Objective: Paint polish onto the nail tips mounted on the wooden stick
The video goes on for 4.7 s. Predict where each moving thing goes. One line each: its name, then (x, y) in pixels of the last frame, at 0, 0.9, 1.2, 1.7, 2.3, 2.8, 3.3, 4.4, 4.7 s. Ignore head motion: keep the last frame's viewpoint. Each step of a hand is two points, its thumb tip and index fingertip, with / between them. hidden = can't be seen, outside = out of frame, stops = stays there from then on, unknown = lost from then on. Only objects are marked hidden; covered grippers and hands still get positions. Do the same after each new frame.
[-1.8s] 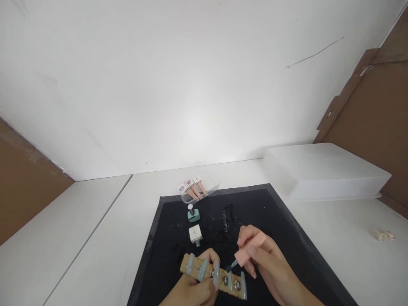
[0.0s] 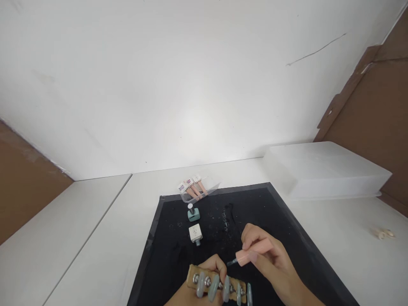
pink-handled nail polish brush: (252, 252) (251, 265) (249, 263) (251, 270) (252, 255) (248, 260) (252, 253) (250, 266) (252, 260)
left hand: (236, 292)/(219, 287) (243, 292)/(222, 280) (242, 291)/(225, 282) (243, 292)/(225, 282) (242, 297)/(226, 287) (245, 291)/(228, 288) (239, 293)/(225, 288) stops
right hand: (248, 249)/(250, 267) (244, 265)/(245, 275) (237, 260)/(243, 274) (239, 268)/(245, 281) (241, 250)/(251, 271) (238, 257)/(244, 269) (244, 245)/(249, 265) (246, 262)/(246, 277) (246, 257)/(247, 274)

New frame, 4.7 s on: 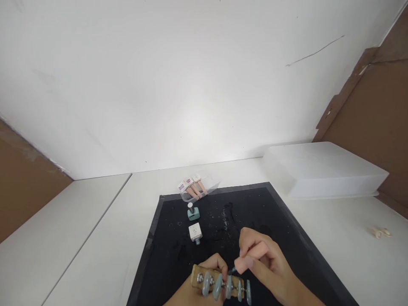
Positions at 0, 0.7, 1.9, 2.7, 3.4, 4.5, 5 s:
wooden stick with nail tips: (219, 282) (220, 281) (217, 274) (207, 254) (204, 258) (196, 266) (196, 264)
pink-handled nail polish brush: (251, 258) (251, 248) (250, 243) (244, 226) (242, 233) (245, 234) (252, 259)
left hand: (238, 288)/(225, 285) (237, 290)/(224, 284) (226, 277)/(225, 273) (209, 256)/(216, 243) (214, 272)/(215, 249) (229, 274)/(228, 262) (231, 268)/(224, 261)
right hand: (244, 254)/(246, 270) (245, 245)/(249, 267) (244, 237)/(246, 255) (238, 227)/(231, 223) (230, 249)/(228, 233) (242, 239)/(236, 254) (258, 257)/outside

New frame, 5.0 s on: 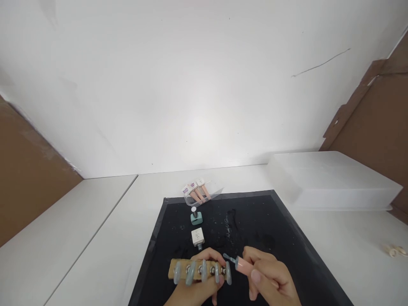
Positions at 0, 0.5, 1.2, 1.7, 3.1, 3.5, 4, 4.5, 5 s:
wooden stick with nail tips: (200, 270) (194, 267) (194, 267) (194, 269) (194, 273) (192, 270) (195, 280) stops
pink-handled nail polish brush: (247, 269) (246, 283) (243, 289) (243, 275) (247, 269) (243, 278) (247, 266) (243, 273) (243, 272)
left hand: (229, 276)/(224, 269) (219, 270)/(218, 266) (220, 273)/(217, 265) (221, 274)/(219, 270) (220, 273)/(218, 269) (218, 263)/(217, 263) (219, 271)/(219, 270) (216, 270)/(217, 263) (217, 268)/(218, 262)
right hand: (252, 268)/outside (249, 270)/outside (246, 273)/outside (244, 256)/(262, 297) (247, 248)/(266, 284) (243, 259)/(265, 290) (247, 249)/(265, 280) (237, 253)/(264, 282) (241, 254)/(262, 293)

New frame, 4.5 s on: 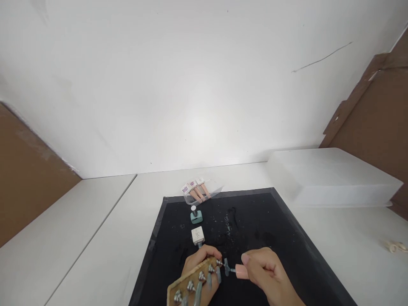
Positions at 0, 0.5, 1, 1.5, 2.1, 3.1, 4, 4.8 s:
wooden stick with nail tips: (196, 280) (194, 278) (196, 281) (197, 280) (199, 280) (199, 279) (195, 263) (193, 258)
pink-handled nail polish brush: (246, 272) (247, 270) (248, 266) (246, 273) (247, 267) (247, 269) (248, 272) (245, 246)
left hand: (217, 268)/(219, 262) (219, 267)/(219, 261) (221, 271)/(220, 266) (220, 269)/(221, 264) (214, 270)/(219, 264) (213, 268)/(217, 262) (221, 266)/(218, 263) (216, 257)/(216, 252)
right hand: (240, 251)/(268, 280) (244, 251)/(267, 292) (247, 247)/(271, 278) (239, 253)/(262, 292) (242, 249)/(261, 290) (239, 251)/(266, 280) (241, 250)/(269, 281) (241, 242)/(248, 269)

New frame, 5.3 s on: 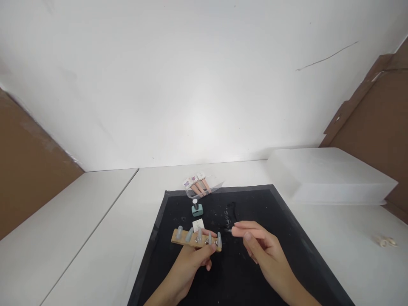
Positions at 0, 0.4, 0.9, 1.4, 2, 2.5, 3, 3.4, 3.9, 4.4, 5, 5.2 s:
pink-handled nail polish brush: (247, 233) (241, 241) (247, 243) (244, 239) (246, 250) (242, 244) (244, 241) (239, 243) (244, 236) (239, 245) (243, 239) (243, 239)
left hand: (218, 242)/(215, 236) (223, 245)/(220, 240) (221, 244)/(219, 239) (222, 254)/(223, 247) (219, 249)/(219, 239) (221, 252)/(221, 243) (217, 250)/(218, 240) (221, 246)/(218, 240) (223, 249)/(218, 244) (223, 248)/(220, 243) (221, 248)/(217, 243) (218, 249)/(216, 242)
right hand: (245, 233)/(233, 237) (238, 237)/(232, 252) (246, 239)/(237, 253) (240, 236)/(234, 249) (239, 250)/(240, 264) (233, 242)/(233, 256) (235, 240)/(235, 251) (231, 243)/(235, 258) (238, 233)/(237, 249) (231, 242)/(232, 258) (237, 235)/(235, 253) (237, 235)/(235, 253)

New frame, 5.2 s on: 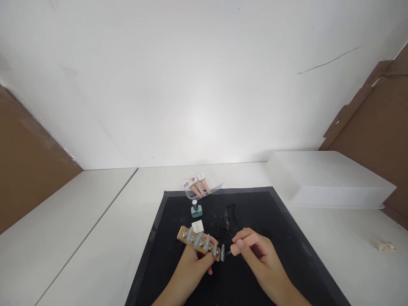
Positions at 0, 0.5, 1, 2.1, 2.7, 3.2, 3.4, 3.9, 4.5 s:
pink-handled nail polish brush: (244, 244) (240, 249) (243, 240) (242, 252) (240, 255) (243, 246) (242, 257) (243, 246) (241, 249)
right hand: (238, 239)/(236, 258) (232, 245)/(234, 264) (238, 238)/(235, 250) (234, 248)/(236, 266) (232, 252)/(232, 263) (237, 244)/(234, 255) (234, 254)/(230, 261) (238, 242)/(234, 248) (235, 246)/(232, 253)

